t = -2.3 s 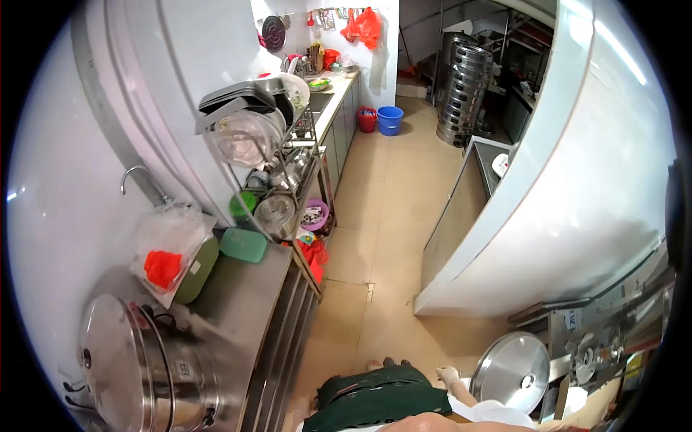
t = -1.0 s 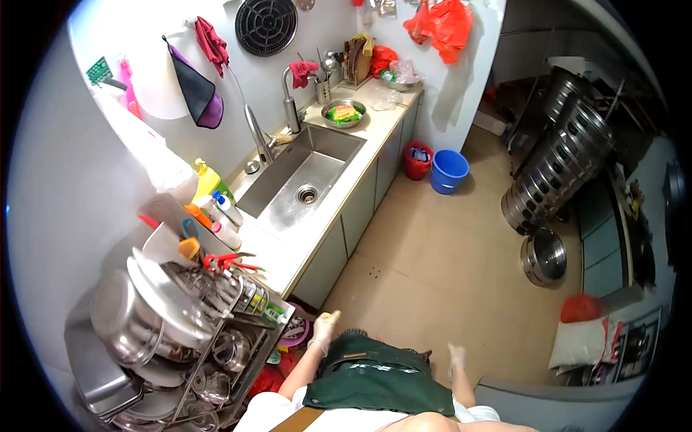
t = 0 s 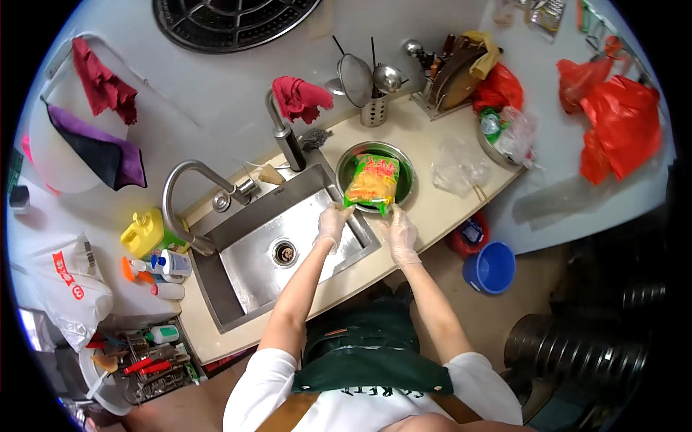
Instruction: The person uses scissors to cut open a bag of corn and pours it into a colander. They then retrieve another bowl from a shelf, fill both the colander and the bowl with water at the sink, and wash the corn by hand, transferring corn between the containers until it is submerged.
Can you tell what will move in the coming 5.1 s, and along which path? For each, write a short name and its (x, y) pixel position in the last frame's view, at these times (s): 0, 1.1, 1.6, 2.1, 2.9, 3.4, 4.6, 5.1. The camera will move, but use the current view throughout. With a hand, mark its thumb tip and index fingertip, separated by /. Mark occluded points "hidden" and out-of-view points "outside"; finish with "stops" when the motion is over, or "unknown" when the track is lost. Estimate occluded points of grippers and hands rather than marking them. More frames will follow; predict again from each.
green plastic corn bag: (373, 181) (380, 164) (383, 170) (383, 174) (386, 174) (384, 177) (383, 177) (383, 190)
red and yellow handled scissors: hidden hidden (548, 6) (548, 6) outside (545, 27) (465, 141) (448, 192)
left hand: (351, 208)/(340, 208) (361, 164)/(363, 153) (372, 150)/(367, 136) (374, 168)/(372, 168) (368, 180)/(367, 174) (368, 180)/(368, 174) (417, 187)/(405, 163) (405, 221)/(407, 208)
right hand: (383, 221)/(394, 209) (396, 153)/(398, 143) (399, 156)/(397, 155) (440, 102)/(441, 98) (546, 12)/(547, 11) (548, 39)/(545, 40) (463, 164)/(451, 153) (446, 218)/(439, 198)

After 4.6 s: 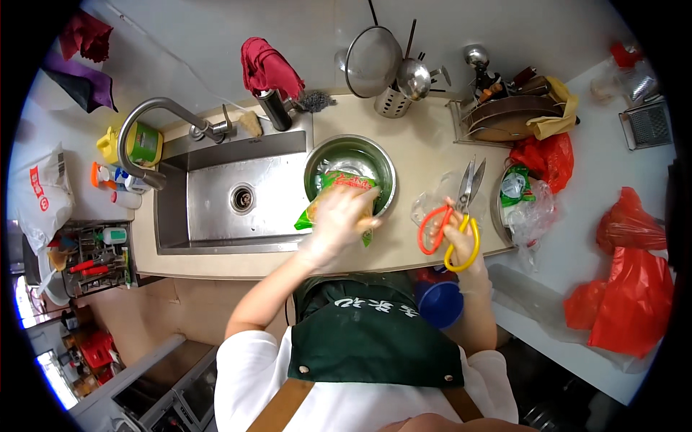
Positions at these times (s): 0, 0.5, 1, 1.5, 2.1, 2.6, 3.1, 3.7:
green plastic corn bag: (342, 194) (340, 202) (341, 200) (345, 208) (328, 203) (332, 195) (334, 196) (332, 201)
red and yellow handled scissors: (458, 214) (408, 249) (387, 235) (360, 223) (360, 220) (452, 175) (448, 172) (451, 182)
left hand: (376, 223)/(376, 190) (351, 245)/(359, 234) (357, 230)/(358, 227) (354, 219)/(351, 216) (325, 172)/(324, 174) (318, 161)/(318, 164) (326, 231)/(331, 202) (290, 201)/(286, 208)
right hand: (446, 227)/(444, 202) (400, 261)/(403, 239) (384, 244)/(388, 220) (355, 228)/(360, 214) (364, 241)/(369, 211) (451, 184)/(459, 179) (452, 178)/(455, 174) (374, 177)/(373, 170)

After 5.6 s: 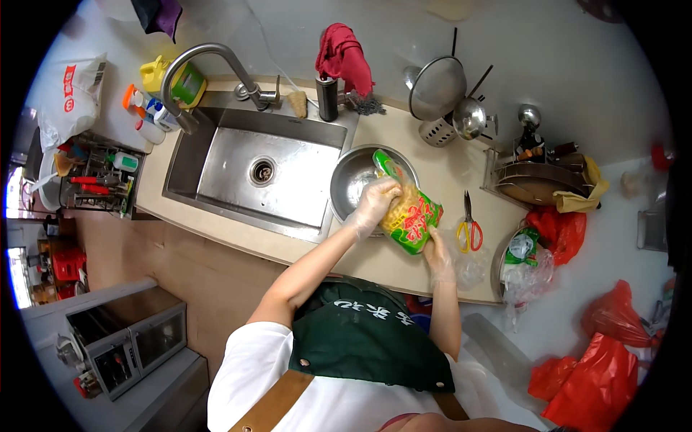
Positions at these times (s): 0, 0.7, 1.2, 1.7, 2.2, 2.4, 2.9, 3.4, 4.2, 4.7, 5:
green plastic corn bag: (408, 210) (389, 204) (374, 211) (384, 194) (383, 188) (379, 188) (377, 187) (381, 185) (392, 183) (399, 189) (395, 190)
left hand: (399, 196)/(399, 195) (384, 181)/(381, 163) (374, 193)/(377, 187) (381, 164)/(380, 164) (370, 159)/(370, 159) (367, 158)/(368, 157) (364, 157)/(367, 153) (364, 159)/(366, 155) (383, 176)/(385, 172) (400, 185)/(404, 172) (364, 202)/(364, 177)
right hand: (433, 226)/(426, 218) (401, 208)/(406, 206) (380, 239)/(396, 226) (405, 219)/(407, 219) (417, 198)/(419, 196) (417, 196)/(420, 193) (408, 197)/(416, 187) (399, 192)/(401, 181) (419, 191)/(416, 188) (393, 187)/(400, 180) (415, 175)/(418, 174)

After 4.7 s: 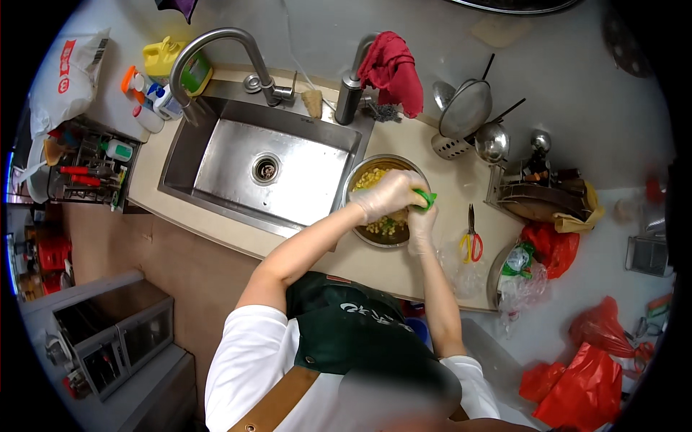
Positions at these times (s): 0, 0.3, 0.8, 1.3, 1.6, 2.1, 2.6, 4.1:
green plastic corn bag: (415, 202) (409, 202) (411, 209) (413, 208) (419, 203) (410, 192) (405, 190) (445, 220)
left hand: (420, 201)/(424, 187) (378, 212)/(379, 187) (381, 189)/(380, 187) (382, 191)/(381, 187) (396, 220)/(401, 179) (391, 210)/(396, 173) (383, 215)/(379, 175) (412, 186)/(417, 180)
right hand: (406, 198)/(413, 192) (431, 190)/(433, 188) (433, 203)/(434, 203) (432, 198)/(431, 198) (429, 191)/(431, 187) (414, 188)/(419, 181) (416, 182)/(418, 179) (462, 226)/(471, 218)

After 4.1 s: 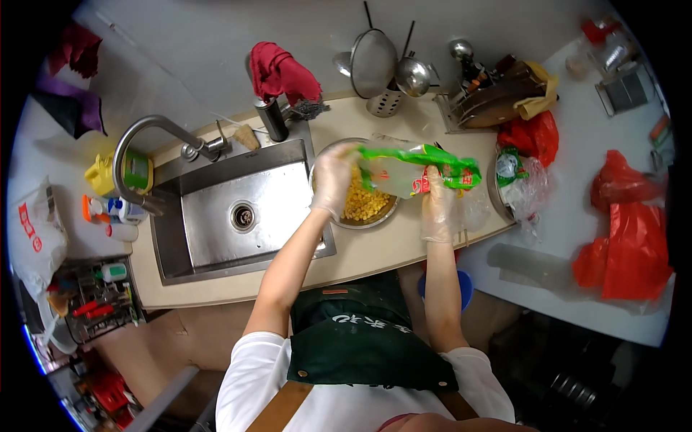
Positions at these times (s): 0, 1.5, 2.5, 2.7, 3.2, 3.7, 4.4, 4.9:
green plastic corn bag: (411, 171) (470, 265) (437, 273) (436, 246) hidden hidden hidden hidden
stainless steel bowl: (358, 185) (358, 185) (358, 185) (358, 185) (358, 185) (358, 185) (347, 189) (269, 212)
left hand: (364, 160)/(365, 151) (389, 271)/(401, 259) (380, 246)/(383, 232) (360, 256)/(361, 242) (409, 262)/(416, 245) (318, 232)/(312, 228) (336, 225)/(339, 214) (260, 244)/(265, 238)
right hand: (428, 167)/(433, 156) (469, 269)/(471, 271) (429, 277)/(435, 271) (426, 265)/(432, 259) (397, 295)/(393, 290) (408, 213)/(404, 207) (380, 209)/(373, 207) (304, 236)/(298, 233)

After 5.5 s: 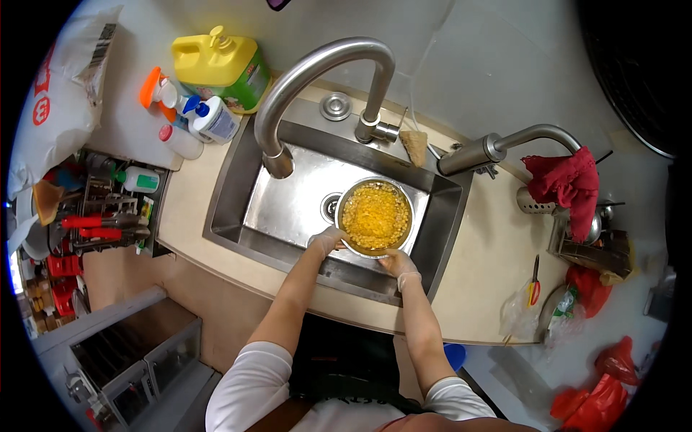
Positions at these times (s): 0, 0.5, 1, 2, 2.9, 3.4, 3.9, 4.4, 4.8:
stainless steel bowl: (374, 217) (363, 228) hidden hidden hidden hidden hidden hidden hidden
left hand: (348, 238)/(350, 233) (267, 340)/(249, 330) (388, 401)/(392, 397) (320, 427)/(322, 422) outside outside outside outside outside
right hand: (385, 254)/(382, 246) (404, 241)/(407, 221) (296, 327)/(278, 321) (196, 380)/(195, 377) outside outside outside outside outside

